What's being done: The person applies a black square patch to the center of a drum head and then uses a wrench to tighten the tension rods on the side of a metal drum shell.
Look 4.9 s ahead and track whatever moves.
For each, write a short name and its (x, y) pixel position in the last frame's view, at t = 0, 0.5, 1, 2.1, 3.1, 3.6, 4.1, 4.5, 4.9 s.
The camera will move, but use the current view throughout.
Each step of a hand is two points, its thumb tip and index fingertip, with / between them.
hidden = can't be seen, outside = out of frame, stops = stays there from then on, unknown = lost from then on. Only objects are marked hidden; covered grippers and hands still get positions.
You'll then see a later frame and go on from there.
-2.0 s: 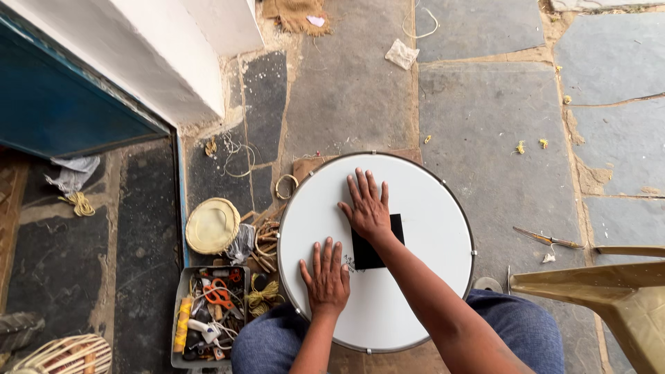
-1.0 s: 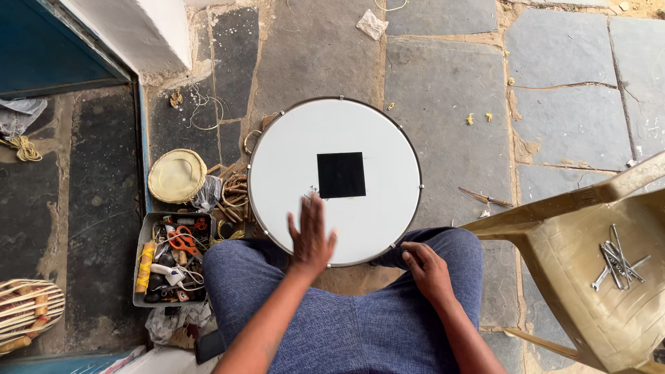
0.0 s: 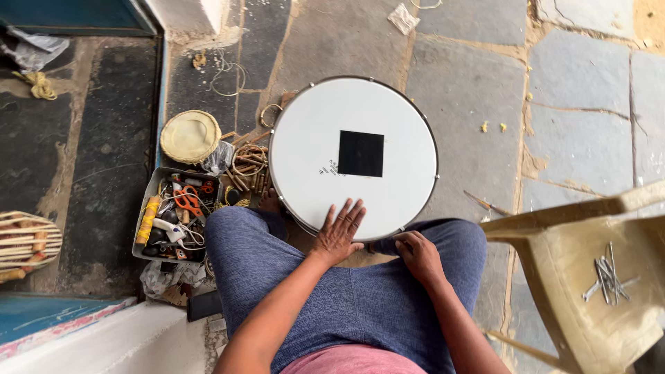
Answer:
metal drum with white heads: (353, 159) (353, 159) (353, 159) (363, 90) (339, 138) (339, 139) (357, 137) (359, 138) (346, 144)
left hand: (363, 250)/(362, 208) (372, 236)/(369, 203) (356, 231)/(362, 201) (371, 38)/(359, 26) (258, 119)/(248, 123) (263, 122)/(250, 126) (251, 137)/(244, 140) (251, 132)/(222, 141) (261, 132)/(240, 137)
right hand: (399, 240)/(399, 236) (399, 238)/(398, 234) (399, 243)/(399, 239) (391, 189)/(390, 189) (467, 155)/(480, 158) (425, 161)/(445, 160) (437, 166)/(441, 165) (439, 173)/(432, 176) (435, 164)/(451, 164)

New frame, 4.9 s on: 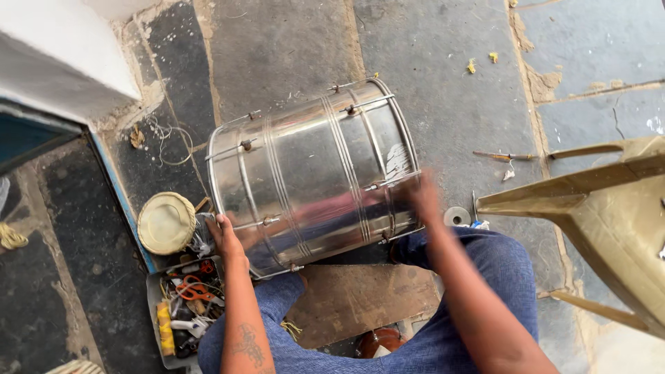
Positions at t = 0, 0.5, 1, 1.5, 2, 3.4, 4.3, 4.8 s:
metal drum with white heads: (315, 179) (317, 172) (310, 170) (309, 168) (295, 159) (325, 168) (287, 172) (308, 179)
left hand: (219, 215)/(206, 220) (217, 223)/(201, 224) (218, 213)/(199, 213) (224, 212)/(203, 209) (199, 191)/(177, 190) (237, 240)/(246, 232) (216, 218)/(227, 217) (226, 205)/(232, 210)
right hand: (418, 165)/(437, 154) (416, 164)/(429, 152) (413, 165)/(432, 149) (431, 157)/(438, 147) (417, 177)/(428, 172) (449, 151)/(455, 148) (383, 130)/(386, 123) (421, 180)/(422, 159)

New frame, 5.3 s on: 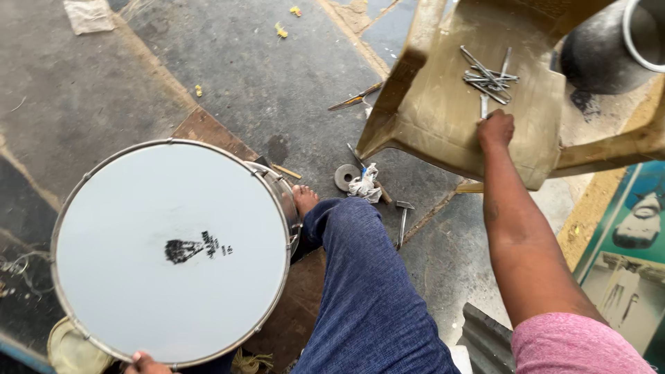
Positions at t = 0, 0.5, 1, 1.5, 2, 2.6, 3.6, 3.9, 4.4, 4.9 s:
metal drum with white heads: (173, 253) (183, 233) (170, 252) (160, 248) (161, 249) (159, 249) (162, 242) (176, 248) (187, 236) (166, 249)
small silver wrench: (484, 108) (408, 183) outside (242, 358) (241, 353) (262, 344) hidden hidden (254, 335) outside
left hand: (135, 348)/(146, 347) (127, 333)/(129, 337) (259, 329)/(238, 319) (251, 327)/(233, 325) (250, 329)/(231, 328) (249, 330)/(229, 330) (251, 329)/(233, 330) (255, 322)/(236, 324) (209, 326)/(219, 321) (150, 357)/(165, 351)
right hand: (479, 116)/(491, 114) (423, 183)/(418, 171) (285, 340)/(288, 331) (261, 332)/(259, 324) (257, 316)/(260, 322) (281, 325)/(276, 319) (275, 302)/(279, 303) (276, 297)/(283, 302) (274, 300)/(278, 308) (241, 337)/(240, 340)

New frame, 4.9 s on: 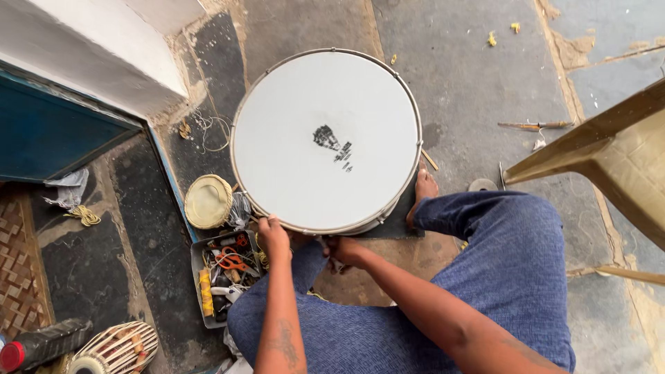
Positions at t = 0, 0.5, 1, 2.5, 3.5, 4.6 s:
metal drum with white heads: (326, 142) (316, 132) (305, 132) stops
small silver wrench: (328, 253) (348, 269) (366, 239) (356, 238) (356, 231) (368, 225)
left hand: (270, 215)/(278, 220) (270, 212)/(256, 212) (364, 212)/(355, 210) (363, 216)/(354, 216) stops
right hand: (328, 252)/(326, 254) (342, 262)/(343, 262) (367, 254)/(365, 242) (352, 230)/(350, 232) (350, 230)/(347, 230) (373, 232)/(372, 234)

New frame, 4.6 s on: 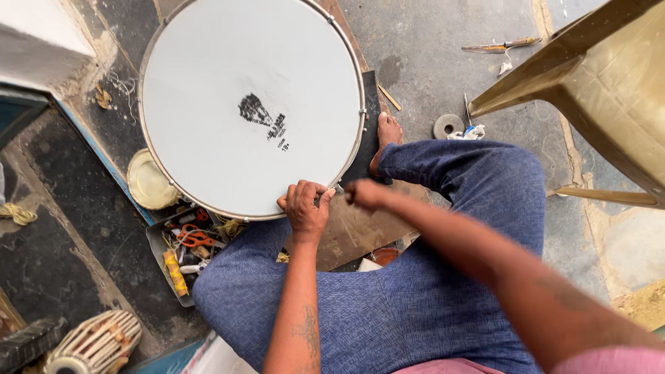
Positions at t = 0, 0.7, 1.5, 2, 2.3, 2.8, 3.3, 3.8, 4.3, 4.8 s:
metal drum with white heads: (253, 107) (253, 103) (249, 104) (261, 110) (265, 106) (271, 113) (276, 118) (254, 107) (253, 104) (248, 106)
small silver wrench: (345, 192) (333, 207) (336, 199) (353, 192) (362, 153) (383, 68) (390, 158) (358, 198) (338, 191) (344, 196)
left hand: (335, 190)/(323, 193) (334, 188)/(322, 190) (334, 187)/(322, 190) (337, 189)/(328, 190) (260, 204)/(223, 211) (262, 210)/(248, 208) (203, 189)/(187, 178) (342, 185)/(332, 179) (337, 188)/(327, 187) (336, 188)/(326, 187)
right hand: (351, 199)/(351, 201) (332, 205)/(328, 208) (332, 199)/(328, 199) (361, 205)/(358, 198) (399, 133)/(400, 139) (371, 85)/(379, 77) (368, 169)/(377, 167) (358, 202)/(357, 203) (326, 192)/(324, 191) (345, 198)/(345, 203)

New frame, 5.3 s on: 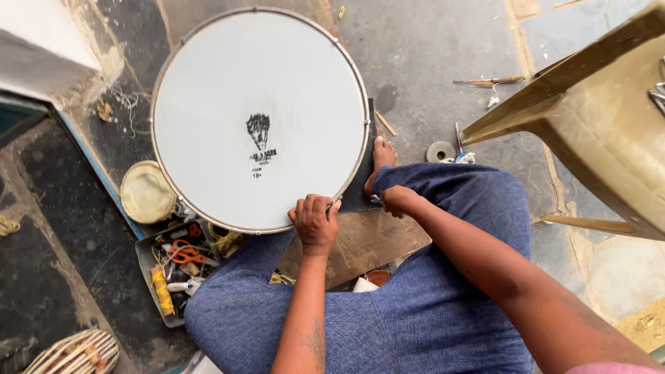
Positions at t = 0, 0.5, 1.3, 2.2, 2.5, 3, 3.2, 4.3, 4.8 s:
metal drum with white heads: (261, 121) (268, 116) (290, 132) (277, 117) (273, 113) (268, 111) (274, 112) (268, 109) (266, 104)
small silver wrench: (378, 201) (395, 144) (394, 181) (348, 206) (349, 206) (351, 205) (352, 204) (339, 210) (350, 202)
left hand: (339, 205)/(329, 202) (278, 211)/(254, 206) (198, 171)/(189, 166) (350, 210)/(328, 176) (347, 198)/(333, 198) (343, 198)/(329, 200) stops
right hand: (380, 212)/(381, 214) (385, 138)/(387, 150) (375, 187)/(382, 186) (345, 208)/(341, 213) (331, 201)/(325, 205) (354, 211)/(349, 210) (358, 208)/(354, 203) (335, 210)/(335, 212) (367, 211)/(356, 207)

